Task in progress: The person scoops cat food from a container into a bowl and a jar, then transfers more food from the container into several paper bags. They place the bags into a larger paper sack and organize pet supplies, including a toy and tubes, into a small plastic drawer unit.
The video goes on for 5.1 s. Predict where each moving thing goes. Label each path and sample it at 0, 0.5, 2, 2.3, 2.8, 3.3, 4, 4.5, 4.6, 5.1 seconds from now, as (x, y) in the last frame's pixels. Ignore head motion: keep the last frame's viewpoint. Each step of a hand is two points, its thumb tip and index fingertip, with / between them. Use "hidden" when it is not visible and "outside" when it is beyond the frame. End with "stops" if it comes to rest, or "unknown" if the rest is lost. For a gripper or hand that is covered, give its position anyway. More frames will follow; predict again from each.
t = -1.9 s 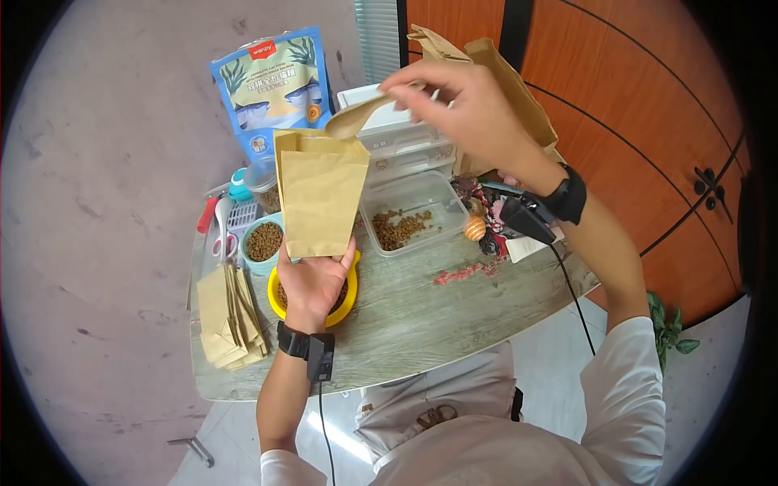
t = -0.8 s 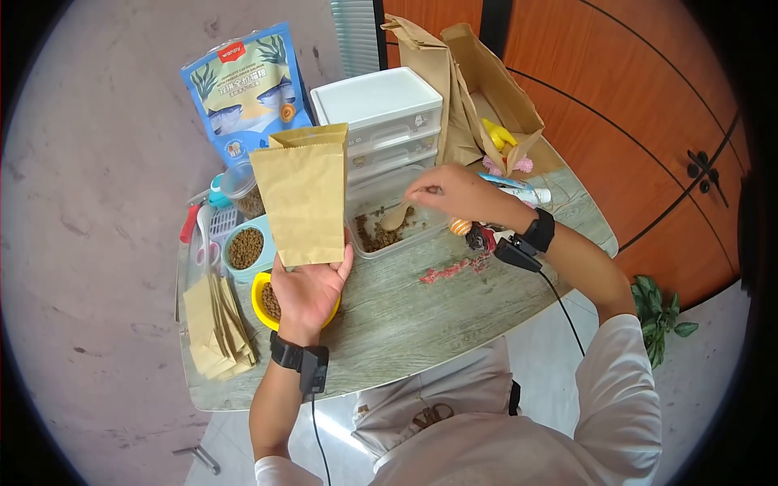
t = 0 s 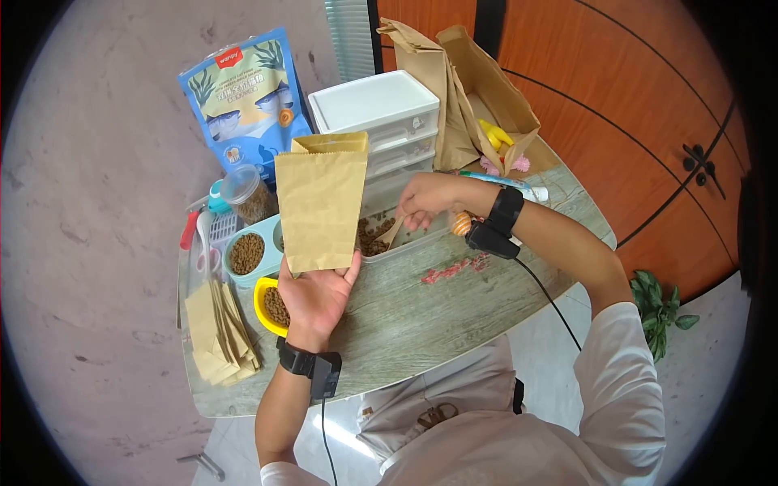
small brown paper bag: (322, 204) (318, 205) (314, 206) (295, 202) (281, 203) (305, 202) (306, 207) (315, 200) stops
wooden spoon: (391, 231) (392, 223) (359, 157) (386, 120) (383, 210) (399, 199) (391, 215) (393, 222) (387, 226) (384, 232)
left hand: (295, 246)/(319, 222) (271, 245)/(294, 220) (271, 245)/(291, 221) (273, 244)/(293, 215) (274, 243)/(295, 209) (286, 245)/(307, 214) (288, 246)/(312, 215) stops
right hand: (401, 210)/(399, 218) (411, 200)/(411, 207) (374, 161)/(367, 151) (426, 103)/(413, 103) (398, 210)/(395, 203) (415, 202)/(408, 197) (417, 216)/(407, 210) (415, 226)/(408, 221) (409, 231)/(401, 224) (399, 230)/(390, 223)

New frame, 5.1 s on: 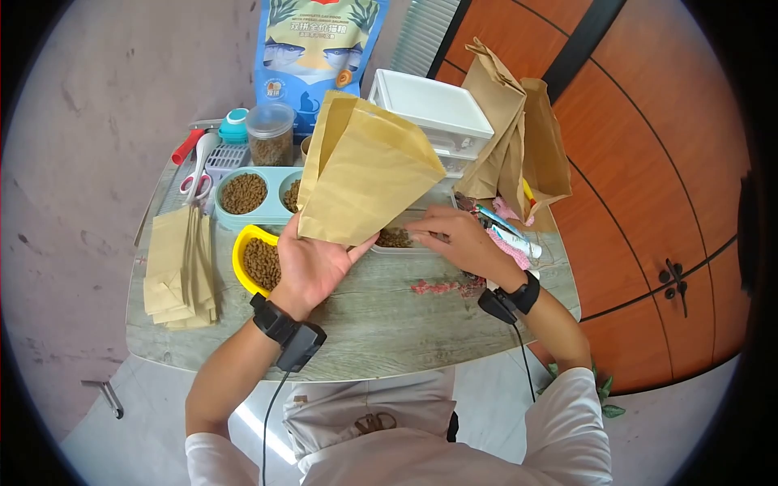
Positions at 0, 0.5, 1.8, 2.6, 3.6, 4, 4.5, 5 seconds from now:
small brown paper bag: (361, 170) (362, 170) (330, 165) (351, 184) (327, 162) (342, 172) (345, 172) (349, 173)
wooden spoon: (406, 228) (430, 235) (435, 207) (442, 154) (416, 208) (403, 229) (428, 227) (404, 218)
left hand: (310, 205)/(348, 186) (311, 206)/(347, 186) (267, 191)/(289, 174) (290, 197)/(306, 183) (297, 198)/(332, 177) (310, 204)/(348, 185) unknown
right hand: (422, 232)/(415, 223) (450, 218)/(451, 218) (463, 197)/(454, 204) (482, 141)/(466, 147) (429, 205)/(428, 203) (423, 231)/(416, 224) (438, 238)/(440, 238) (417, 234)/(411, 223)

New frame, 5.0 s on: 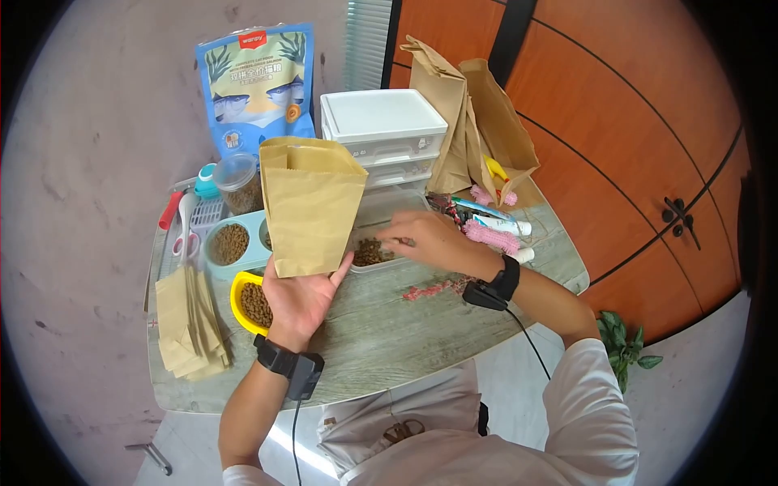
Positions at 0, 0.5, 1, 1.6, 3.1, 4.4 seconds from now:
small brown paper bag: (310, 206) (313, 206) (316, 205) (316, 207) (329, 217) (312, 205)
wooden spoon: (374, 233) (397, 227) (410, 234) (384, 246) (408, 170) (372, 235)
right hand: (390, 246)/(383, 237) (409, 234)/(404, 227) (421, 218)/(423, 217) (389, 230)/(389, 237) (431, 153)/(436, 170) (392, 235)/(387, 230)

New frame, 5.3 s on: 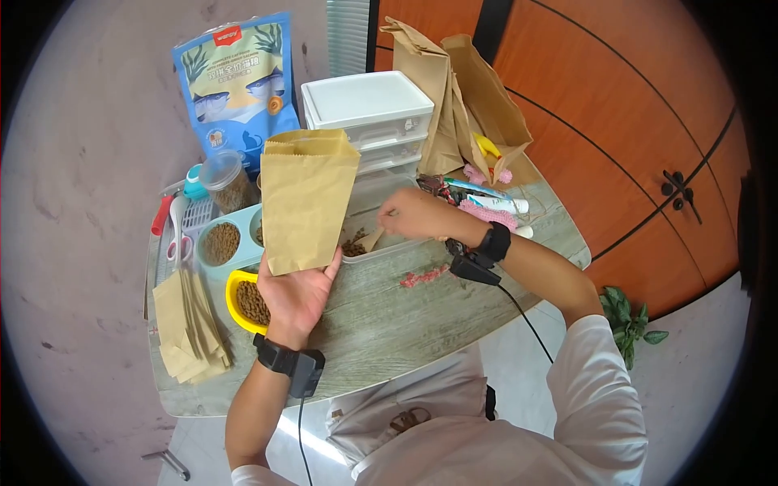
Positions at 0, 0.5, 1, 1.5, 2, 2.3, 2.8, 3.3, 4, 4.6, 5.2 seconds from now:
small brown paper bag: (306, 202) (293, 199) (299, 200) (308, 202) (287, 197) (291, 199) (295, 200) (297, 201) (307, 200) stops
wooden spoon: (374, 237) (373, 226) (408, 161) (361, 144) (386, 128) (368, 212) (370, 219) (384, 212) (373, 239) (382, 213) (396, 139)
left hand: (272, 242)/(297, 215) (255, 240)/(275, 214) (254, 240)/(274, 215) (260, 239)/(280, 214) (258, 240)/(279, 210) (266, 240)/(291, 211) (271, 240)/(296, 212) (270, 240)/(296, 212) (273, 240)/(299, 214) (260, 238)/(281, 212) (262, 240)/(280, 215)
right hand: (384, 224)/(382, 224) (390, 206)/(385, 214) (431, 149)/(427, 160) (386, 130)/(381, 134) (414, 125)/(411, 121) (389, 208)/(383, 202) (393, 219)/(384, 215) (405, 207)/(399, 203) (384, 224)/(383, 232) (404, 202)/(399, 209) (424, 129)/(421, 143)

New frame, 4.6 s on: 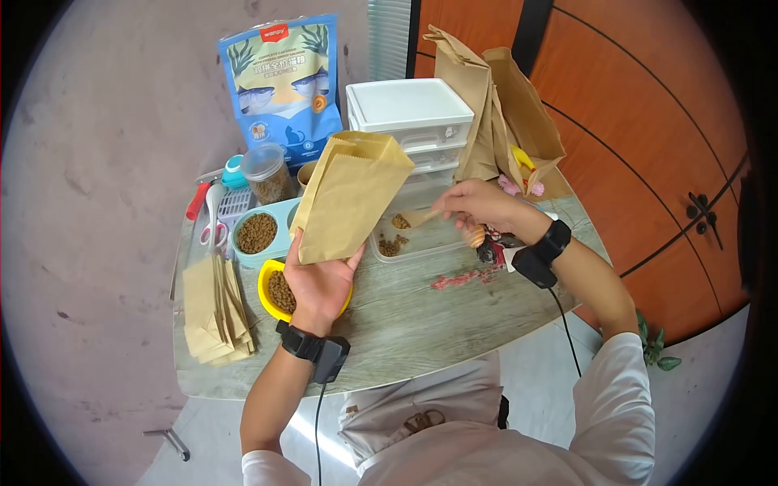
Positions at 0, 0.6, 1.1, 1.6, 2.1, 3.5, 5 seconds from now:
small brown paper bag: (348, 198) (349, 200) (347, 196) (342, 196) (338, 197) (344, 204) (375, 203)
wooden spoon: (419, 215) (439, 145) (400, 157) (440, 204) (402, 230) (449, 185) (468, 63)
clear rectangular plastic container: (416, 220) (416, 220) (416, 220) (416, 220) (418, 226) (432, 210) (436, 95)
left hand: (301, 229)/(322, 207) (302, 232)/(322, 209) (306, 230)/(330, 208) (311, 232)/(337, 209) (312, 232)/(338, 210) (311, 232)/(334, 211) (324, 233)/(349, 215)
right hand: (441, 206)/(436, 213) (466, 137)/(462, 150) (425, 163)/(422, 152) (455, 192)/(453, 187) (424, 238)/(415, 228) (470, 199)/(462, 187) (499, 96)/(489, 72)

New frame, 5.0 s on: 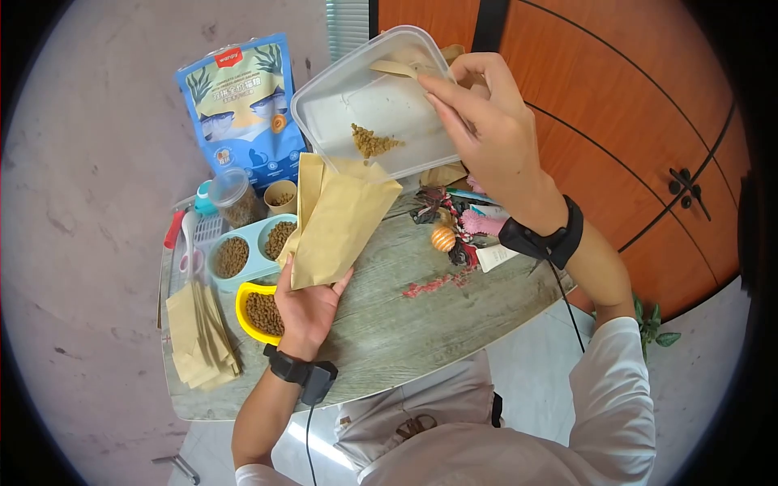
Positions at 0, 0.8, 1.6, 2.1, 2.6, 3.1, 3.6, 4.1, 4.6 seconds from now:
small brown paper bag: (336, 220) (338, 216) (349, 221) (343, 220) (342, 216) (340, 215) (310, 212) (232, 210) (247, 210)
wooden spoon: (405, 70) (393, 60) (388, 62) (397, 73) (404, 92) (405, 51) (425, 41) (392, 173) (396, 223)
clear rectangular plastic container: (379, 107) (364, 100) (362, 103) (363, 104) (360, 105) (368, 92) (394, 71) (365, 205) (378, 232)
left hand: (288, 255)/(312, 234) (284, 251)/(326, 231) (290, 249)/(341, 235) (287, 248)/(337, 236) (283, 247)/(333, 233) (285, 247)/(331, 232) (270, 253)/(299, 227) (213, 267)/(229, 230) (223, 261)/(241, 228)
right hand: (442, 100)/(427, 77) (444, 99)/(424, 75) (440, 93)/(422, 73) (447, 104)/(423, 81) (457, 121)/(421, 99) (450, 85)/(434, 62) (463, 57)/(455, 41) (419, 178)/(414, 169) (413, 219)/(410, 213)

